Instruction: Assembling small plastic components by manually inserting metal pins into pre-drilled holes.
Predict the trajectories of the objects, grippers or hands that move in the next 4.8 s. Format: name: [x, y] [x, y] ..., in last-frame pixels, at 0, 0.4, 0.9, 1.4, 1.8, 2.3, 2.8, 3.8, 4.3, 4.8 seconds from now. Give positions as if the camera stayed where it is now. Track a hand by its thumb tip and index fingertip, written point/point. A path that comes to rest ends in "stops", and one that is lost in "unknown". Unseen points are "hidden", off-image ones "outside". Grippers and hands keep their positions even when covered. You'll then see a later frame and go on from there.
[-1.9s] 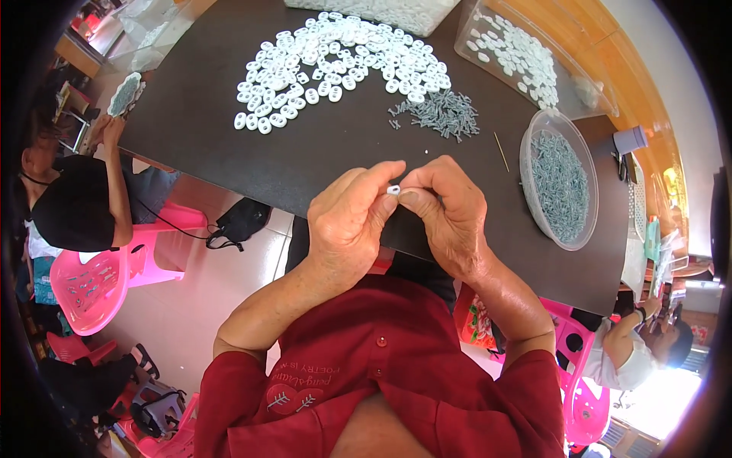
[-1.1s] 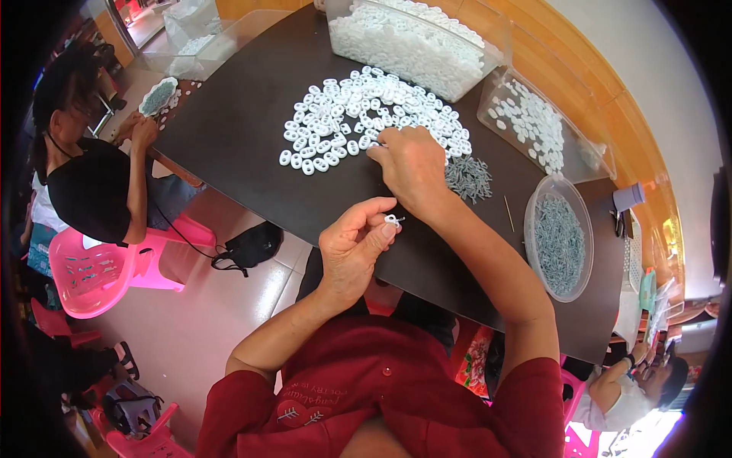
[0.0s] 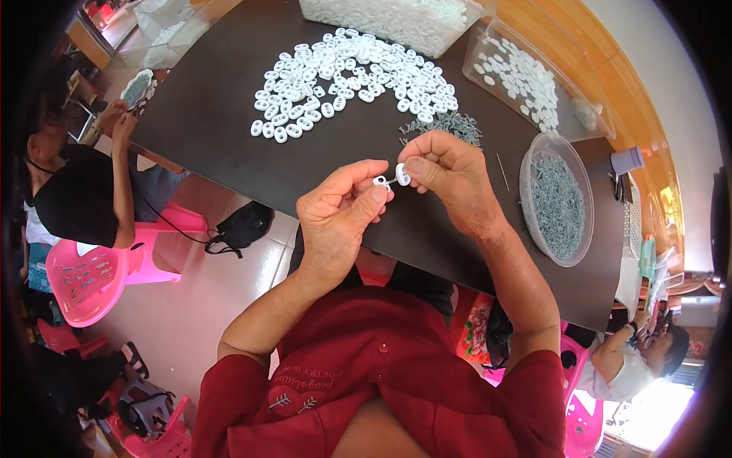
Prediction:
small white plastic insert: [381, 182] [380, 184] [378, 187] [380, 187] [381, 188] [382, 188] [381, 188] [391, 185] [411, 197] [407, 198]
left hand: [382, 190]/[384, 165] [381, 192]/[380, 166] [378, 195]/[377, 168] [380, 194]/[379, 167] [383, 196]/[381, 169] [383, 196]/[383, 167] [381, 195]/[381, 168] [393, 187]/[395, 163] [402, 191]/[406, 172] [398, 195]/[399, 171]

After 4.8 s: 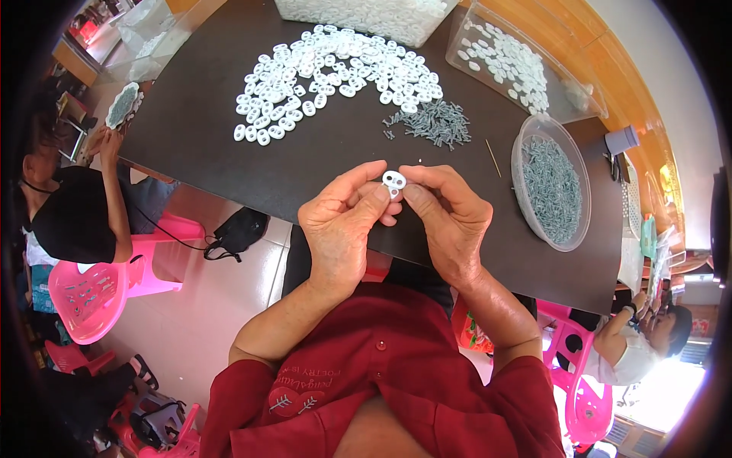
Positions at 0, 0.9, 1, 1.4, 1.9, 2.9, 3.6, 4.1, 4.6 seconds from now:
small white plastic insert: [393, 192] [391, 192] [392, 193] [395, 194] [394, 196] [387, 203] [385, 202] [382, 209] [387, 219]
white oval two-hole plastic shell: [393, 180] [391, 180] [392, 180] [396, 183] [394, 183] [386, 194] [384, 192] [382, 199] [386, 212]
left hand: [384, 190]/[383, 165] [376, 187]/[374, 163] [378, 188]/[377, 164] [381, 190]/[384, 169] [384, 194]/[389, 168] [379, 201]/[378, 179] [381, 202]/[382, 173] [374, 206]/[376, 179] [378, 216]/[379, 188]
right hand: [412, 191]/[406, 172] [393, 204]/[403, 177] [394, 205]/[405, 177] [399, 201]/[407, 181] [397, 200]/[405, 183] [387, 206]/[396, 186] [387, 208]/[391, 187] [380, 210]/[390, 189] [377, 222]/[395, 198]

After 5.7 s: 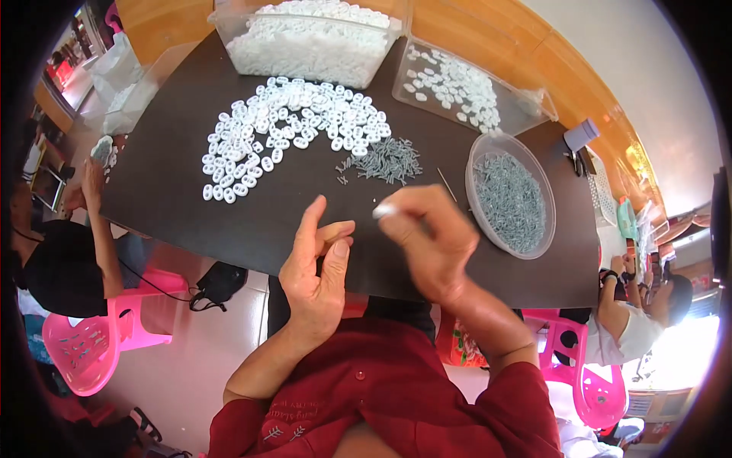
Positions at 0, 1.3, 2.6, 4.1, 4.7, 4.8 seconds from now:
left hand: [337, 242]/[321, 203] [251, 135]/[252, 138] [251, 129]/[253, 133] [338, 232]/[337, 203] [342, 242]/[339, 214] [344, 241]/[343, 214]
right hand: [396, 210]/[401, 198] [386, 184]/[383, 176] [319, 196]/[322, 195] [357, 229]/[356, 213] [357, 238]/[354, 224] [355, 240]/[353, 227]

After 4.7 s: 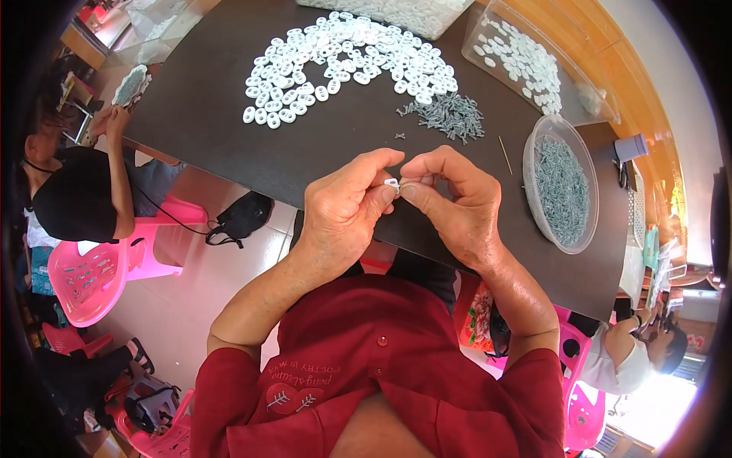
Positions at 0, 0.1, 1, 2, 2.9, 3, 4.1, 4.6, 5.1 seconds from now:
small white plastic insert: [391, 183] [394, 187] [390, 180] [358, 168] [382, 170] [382, 171] [378, 170] [377, 168] [396, 173]
small grey pin: [399, 188] hidden hidden [369, 166] [393, 166] [393, 166] hidden hidden hidden
white oval two-hole plastic shell: hidden hidden hidden [334, 107] [400, 153] [400, 154] [388, 163] [386, 159] [396, 160]
left hand: [393, 190]/[396, 159] [396, 190]/[400, 160] [391, 184]/[394, 150] [359, 174]/[359, 145] [382, 173]/[387, 157] [383, 174]/[388, 157] [381, 173]/[382, 148] [378, 169]/[379, 142] [381, 167]/[385, 149]
right hand: [409, 189]/[410, 174] [408, 191]/[408, 176] [405, 181]/[409, 181] [340, 108]/[338, 95] [412, 153]/[408, 142] [412, 153]/[409, 143] [399, 169]/[395, 154] [395, 179]/[395, 154] [400, 181]/[404, 154]

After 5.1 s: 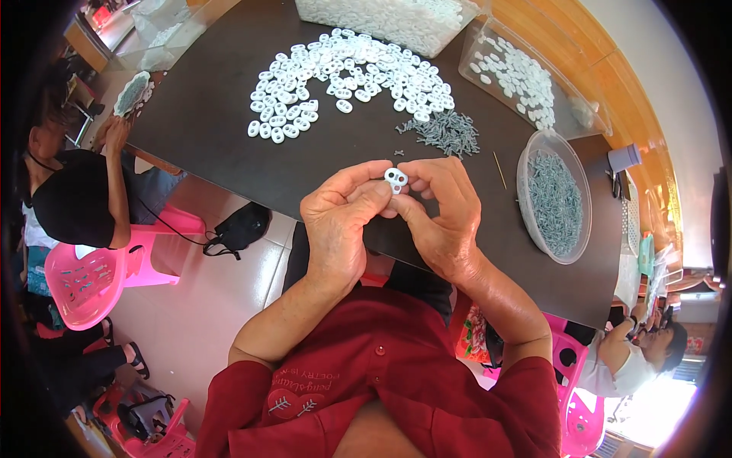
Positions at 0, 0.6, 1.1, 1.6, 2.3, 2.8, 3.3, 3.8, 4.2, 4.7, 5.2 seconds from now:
small white plastic insert: [396, 189] [396, 193] [392, 199] [390, 199] [389, 212] hidden hidden hidden hidden hidden hidden
white oval two-hole plastic shell: [396, 176] [395, 182] [391, 189] [388, 189] [389, 202] [392, 208] [550, 70] hidden hidden hidden hidden
left hand: [382, 184]/[385, 165] [386, 191]/[390, 167] [382, 194]/[386, 173] [375, 194]/[381, 172] [376, 208]/[385, 183] [384, 204]/[387, 185] [328, 158]/[323, 139] [300, 98]/[304, 95] [321, 98]/[320, 96] [315, 94]/[314, 97] [337, 120]/[324, 119]
right hand: [399, 196]/[404, 171] [396, 201]/[403, 180] [393, 205]/[399, 180] [390, 207]/[399, 179] [379, 213]/[399, 192] [382, 212]/[402, 198] [553, 78]/[555, 65] [515, 79]/[512, 65] [439, 139]/[437, 131] [409, 157]/[409, 151] [410, 148]/[412, 147]

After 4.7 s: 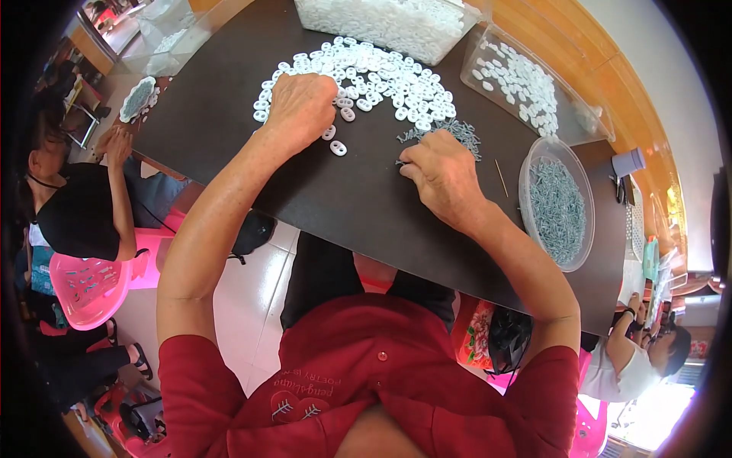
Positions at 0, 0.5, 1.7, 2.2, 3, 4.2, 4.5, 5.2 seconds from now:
small white plastic insert: hidden hidden [366, 166] [358, 160] [384, 189] [374, 182] stops
left hand: [317, 103]/[317, 105] [338, 130]/[325, 128] [368, 173]/[366, 156] [360, 166]/[359, 150] [384, 188]/[389, 188] [374, 182]/[381, 179] [377, 186]/[383, 184] [375, 187]/[381, 186]
right hand: [410, 165]/[410, 159] [412, 157]/[413, 155] [422, 158]/[420, 149] [395, 159]/[398, 159] [402, 197]/[403, 185] [389, 189]/[388, 177] [397, 185]/[395, 180] [393, 185]/[390, 189]

